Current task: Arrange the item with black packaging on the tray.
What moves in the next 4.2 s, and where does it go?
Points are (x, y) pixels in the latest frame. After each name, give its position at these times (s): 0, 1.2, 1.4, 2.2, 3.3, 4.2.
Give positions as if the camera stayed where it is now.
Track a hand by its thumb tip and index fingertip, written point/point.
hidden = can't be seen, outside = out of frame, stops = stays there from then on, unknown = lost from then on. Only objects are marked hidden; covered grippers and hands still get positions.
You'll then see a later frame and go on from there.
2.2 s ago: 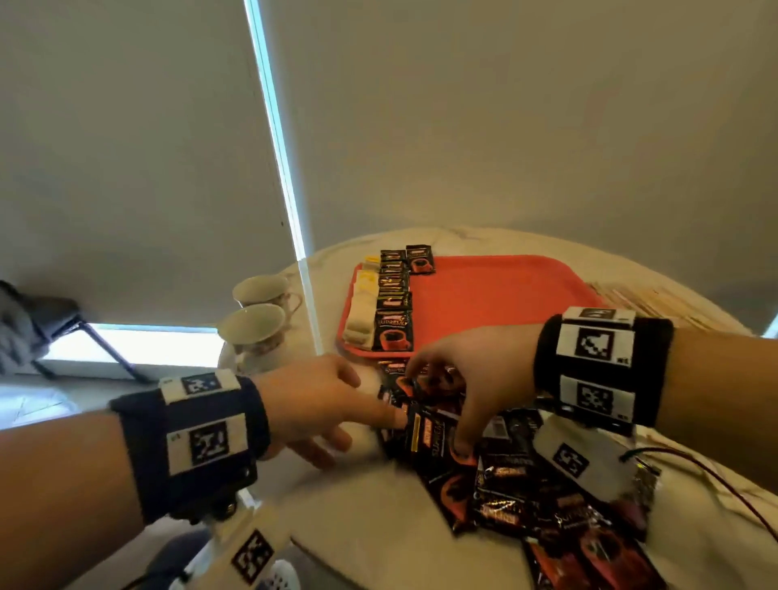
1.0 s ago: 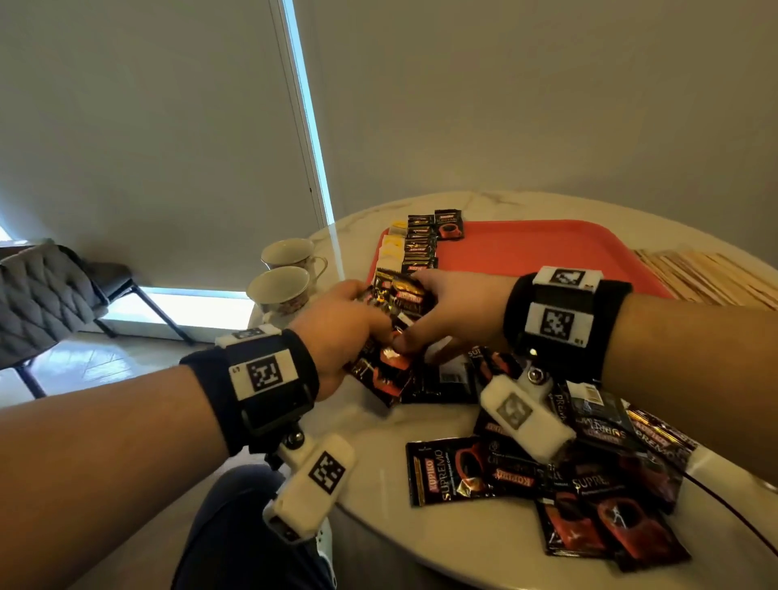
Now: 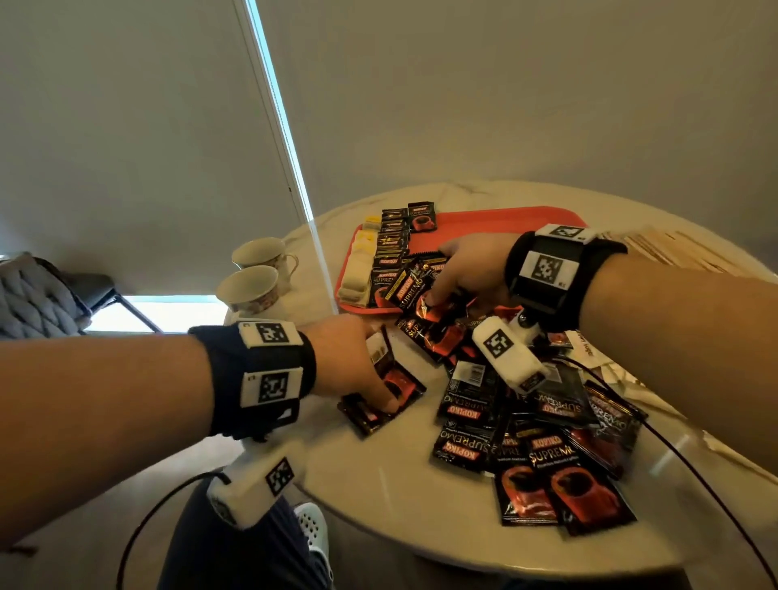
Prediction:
bunch of black coffee sachets: (425, 302) (437, 289) (440, 284) (444, 216) (423, 204) (412, 201)
small bunch of black coffee sachets: (382, 392) (449, 437) (436, 416) (372, 277) (388, 214) (377, 217)
left hand: (398, 407)/(387, 361) (495, 438)/(459, 417) (476, 432)/(462, 403) (386, 298)/(386, 274) (388, 192)/(416, 197) (372, 169)/(407, 194)
right hand: (429, 306)/(428, 268) (442, 287)/(433, 266) (445, 286)/(441, 264) (452, 220)/(445, 204) (426, 206)/(418, 176) (418, 203)/(408, 171)

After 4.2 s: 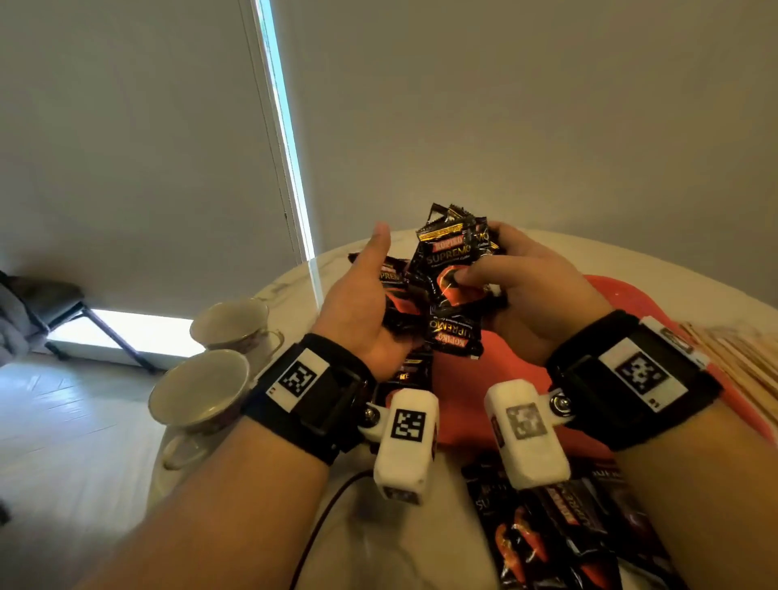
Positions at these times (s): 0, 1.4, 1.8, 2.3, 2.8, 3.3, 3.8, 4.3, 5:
bunch of black coffee sachets: (450, 277) (426, 301) (414, 280) (396, 277) (380, 266) (355, 264) (358, 269) (364, 272) (368, 272)
black coffee sachet: hidden hidden hidden (445, 273) (440, 255) (474, 270) (448, 281) stops
left hand: (398, 228)/(440, 261) (450, 284)/(464, 277) (453, 304)/(453, 282) (453, 306)/(453, 284) (437, 277)/(432, 266) (391, 255)/(391, 263) (397, 262)/(396, 270) (401, 264)/(401, 270) (404, 258)/(408, 263)
right hand: (459, 282)/(448, 235) (412, 360)/(401, 241) (424, 281)/(431, 227) (456, 260)/(473, 254) (471, 231)/(456, 250) (484, 287)/(481, 285) (463, 289)/(468, 288) (465, 272)/(469, 279) (409, 288)/(414, 265)

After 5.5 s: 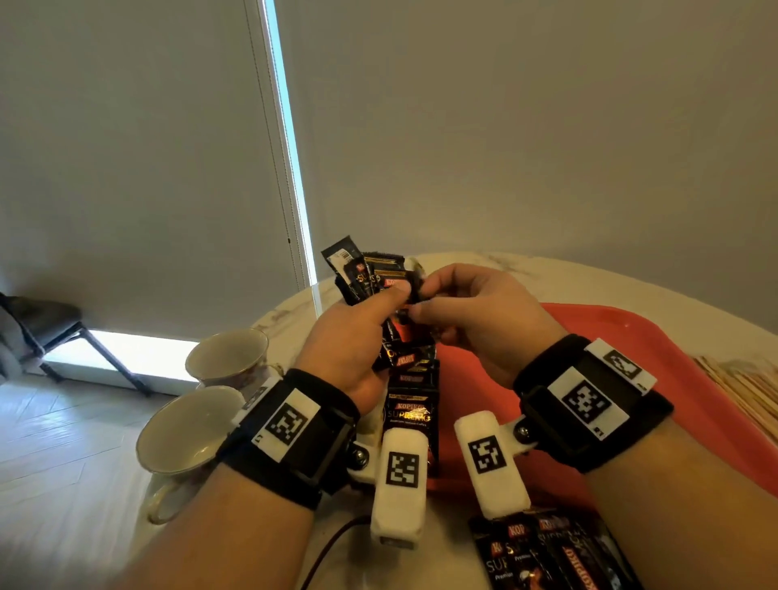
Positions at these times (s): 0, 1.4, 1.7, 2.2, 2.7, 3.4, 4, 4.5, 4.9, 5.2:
black coffee sachet: (406, 302) (489, 295) (461, 319) (453, 322) (454, 325) hidden hidden (451, 327) hidden hidden
black coffee sachet: hidden hidden hidden hidden hidden (425, 305) (414, 290) (480, 312) (455, 330) (454, 332)
left hand: (402, 288)/(408, 285) (401, 303)/(397, 296) (398, 302)/(394, 294) (400, 302)/(396, 295) (401, 305)/(397, 300) (436, 324)/(432, 307) (411, 298)/(405, 291) (382, 288)/(384, 294) stops
right hand: (416, 311)/(421, 295) (500, 313)/(501, 302) (477, 331)/(479, 325) (469, 329)/(477, 330) (471, 331)/(477, 332) (431, 301)/(437, 295) (429, 298)/(425, 294) (495, 325)/(496, 319) (473, 334)/(476, 335) (471, 335)/(477, 336)

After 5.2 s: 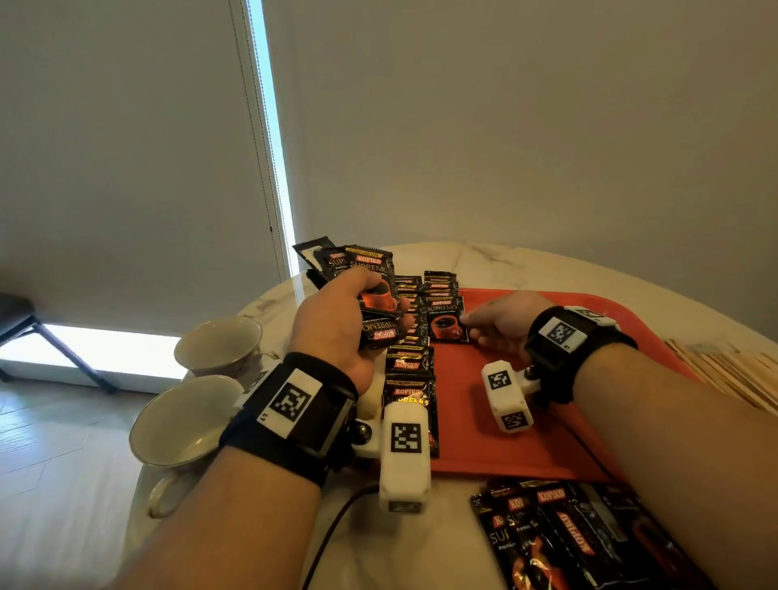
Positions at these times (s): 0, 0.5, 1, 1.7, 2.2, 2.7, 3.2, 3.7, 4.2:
bunch of black coffee sachets: (361, 286) (371, 291) (374, 291) (395, 283) (368, 284) (361, 285) stops
black coffee sachet: hidden hidden hidden (449, 301) (431, 286) (480, 287) (450, 328) stops
left hand: (381, 279)/(382, 282) (396, 286)/(393, 289) (402, 292)/(400, 290) (455, 320)/(442, 297) (429, 298)/(414, 280) (388, 284)/(388, 279) stops
right hand: (462, 323)/(466, 324) (462, 322)/(465, 323) (468, 295)/(469, 305) (460, 270)/(442, 282) (440, 290)/(429, 289) (490, 299)/(495, 291) (467, 331)/(468, 326) (462, 332)/(468, 336) (468, 327)/(468, 320)

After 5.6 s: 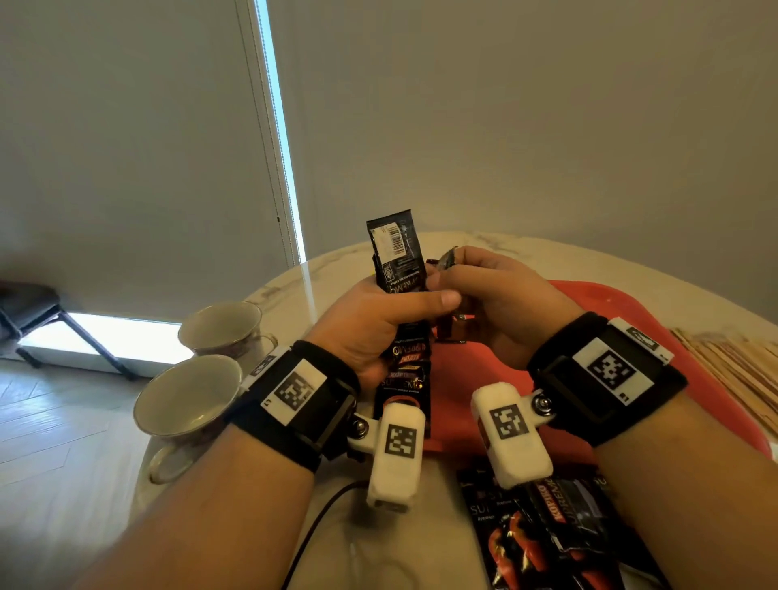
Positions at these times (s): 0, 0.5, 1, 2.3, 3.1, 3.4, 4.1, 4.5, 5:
bunch of black coffee sachets: (401, 280) (394, 275) (384, 274) (367, 284) (405, 319) (391, 307) (395, 299) (381, 287) (370, 293)
black coffee sachet: (445, 277) (452, 282) (439, 267) (445, 329) (449, 333) (451, 335) (451, 335) (451, 335) hidden
black coffee sachet: hidden hidden hidden hidden (434, 281) (452, 269) (447, 292) (435, 276) (457, 327)
left hand: (456, 302)/(455, 285) (438, 272)/(435, 272) (428, 289)/(427, 280) (393, 270)/(396, 268) (453, 320)/(456, 299) (411, 248)/(424, 275) (442, 315)/(445, 284) (427, 296)/(426, 274) (377, 280)/(389, 262)
right hand: (421, 282)/(427, 274) (443, 266)/(443, 248) (457, 232)/(445, 249) (465, 330)/(468, 333) (445, 289)/(441, 283) (457, 277)/(460, 261) (450, 275)/(460, 273) (451, 279)/(449, 269) (479, 331)/(480, 327)

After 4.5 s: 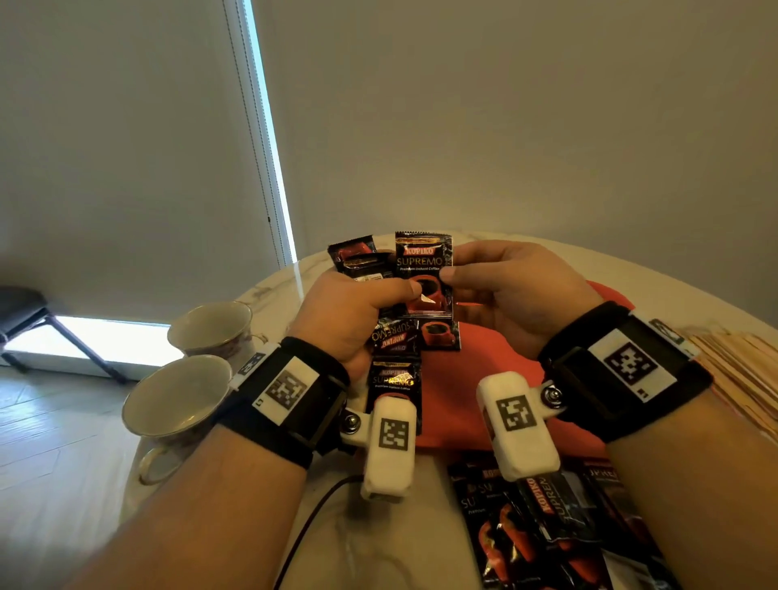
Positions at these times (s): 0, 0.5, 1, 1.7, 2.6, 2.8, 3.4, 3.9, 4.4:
bunch of black coffee sachets: (371, 286) (361, 292) (362, 293) (366, 295) (377, 301) (389, 308) (376, 287) (369, 292) (366, 291)
black coffee sachet: (424, 274) (448, 325) (440, 335) (439, 339) (441, 341) (441, 341) (441, 341) hidden hidden
black coffee sachet: hidden hidden hidden hidden (427, 271) (443, 278) (432, 277) (448, 337) (441, 348)
left hand: (417, 294)/(416, 272) (367, 278)/(379, 260) (367, 280)/(380, 261) (369, 282)/(382, 267) (386, 230)/(399, 268) (428, 274)/(442, 286) (427, 285)/(423, 277) (394, 269)/(391, 271) (384, 274)/(390, 265)
right hand: (440, 277)/(439, 267) (469, 328)/(470, 324) (457, 338)/(459, 335) (458, 335)/(461, 336) (445, 298)/(447, 284) (460, 287)/(456, 267) (449, 280)/(446, 264) (474, 347)/(473, 334) (462, 351)/(464, 347)

